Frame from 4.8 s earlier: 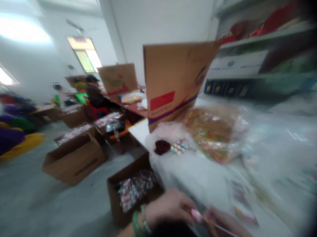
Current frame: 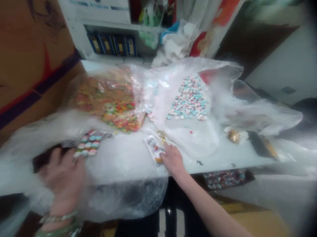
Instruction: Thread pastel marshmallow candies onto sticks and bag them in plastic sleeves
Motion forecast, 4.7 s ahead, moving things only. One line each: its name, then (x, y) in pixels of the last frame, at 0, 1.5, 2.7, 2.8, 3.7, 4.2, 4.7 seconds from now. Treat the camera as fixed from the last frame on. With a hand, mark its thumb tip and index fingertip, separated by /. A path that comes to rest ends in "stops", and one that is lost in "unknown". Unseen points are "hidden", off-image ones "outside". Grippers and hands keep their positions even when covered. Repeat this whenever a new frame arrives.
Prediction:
clear printed plastic sleeve: hidden (108, 144) (122, 160) (121, 161) (106, 171) (124, 163) (140, 155)
left hand: (86, 157)/(84, 148) (109, 139)/(107, 139) (130, 160)/(127, 160) (126, 159)/(129, 162) (118, 166)/(115, 170) unknown
right hand: (164, 152)/(164, 146) (132, 153)/(131, 145) (137, 164)/(137, 167) (138, 159)/(136, 164) (122, 172)/(125, 178) unknown

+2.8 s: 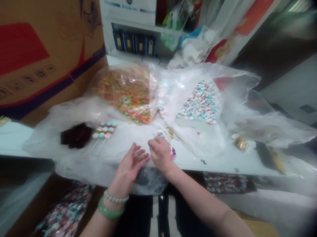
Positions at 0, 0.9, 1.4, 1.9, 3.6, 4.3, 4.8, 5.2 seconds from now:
pastel marshmallow skewer: hidden hidden hidden hidden (103, 131) (111, 131) (129, 129) (165, 147)
clear printed plastic sleeve: (134, 144) (122, 149) (137, 145) (152, 141) (95, 151) (81, 165) (108, 145) (135, 131)
left hand: (139, 143)/(141, 146) (132, 147)/(129, 150) unknown
right hand: (150, 145)/(147, 149) (135, 153)/(137, 158) unknown

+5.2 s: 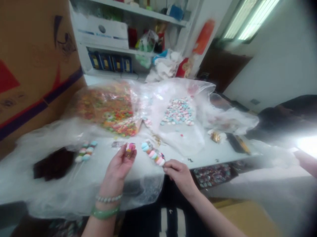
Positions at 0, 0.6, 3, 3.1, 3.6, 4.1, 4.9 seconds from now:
pastel marshmallow skewer: (153, 154) (180, 160) (237, 167) (237, 166) (208, 140) (204, 139) (204, 144)
clear printed plastic sleeve: (124, 146) (152, 143) (185, 148) (184, 145) (176, 122) (178, 123) (189, 133)
blue marshmallow candy: hidden hidden (180, 129) (180, 129) (180, 129) (180, 129) (189, 135)
left hand: (126, 146)/(125, 145) (153, 144)/(154, 141) (191, 148)/(183, 148) (190, 144)/(183, 145) (178, 124)/(176, 124) (182, 126)/(179, 126) (195, 132)/(193, 134)
right hand: (165, 170)/(165, 173) (192, 174)/(192, 176) (235, 180)/(235, 181) (234, 178)/(233, 179) (211, 151)/(210, 153) (208, 150)/(207, 152) (208, 153)/(205, 154)

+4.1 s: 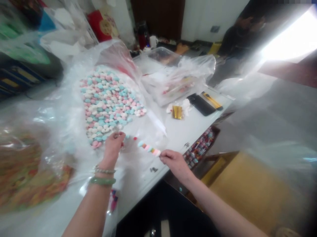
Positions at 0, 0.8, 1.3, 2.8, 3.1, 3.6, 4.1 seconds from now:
pastel marshmallow skewer: (149, 149) (146, 160) (140, 172) (137, 175) (135, 177) (137, 168) (134, 166)
clear printed plastic sleeve: (118, 134) (121, 159) (113, 172) (125, 169) (127, 171) (110, 184) (118, 183)
blue marshmallow candy: (130, 136) (130, 150) (130, 163) hidden hidden (135, 156) (131, 153)
left hand: (125, 135)/(124, 136) (130, 148)/(131, 151) (126, 164)/(127, 160) (128, 167)/(131, 164) (129, 171)/(132, 170) (111, 173)/(113, 174) (123, 181)/(125, 180)
right hand: (161, 159)/(162, 161) (160, 169)/(157, 173) (157, 180)/(151, 185) (147, 181)/(142, 184) (144, 185)/(141, 188) (140, 191)/(145, 184) (135, 189)/(140, 183)

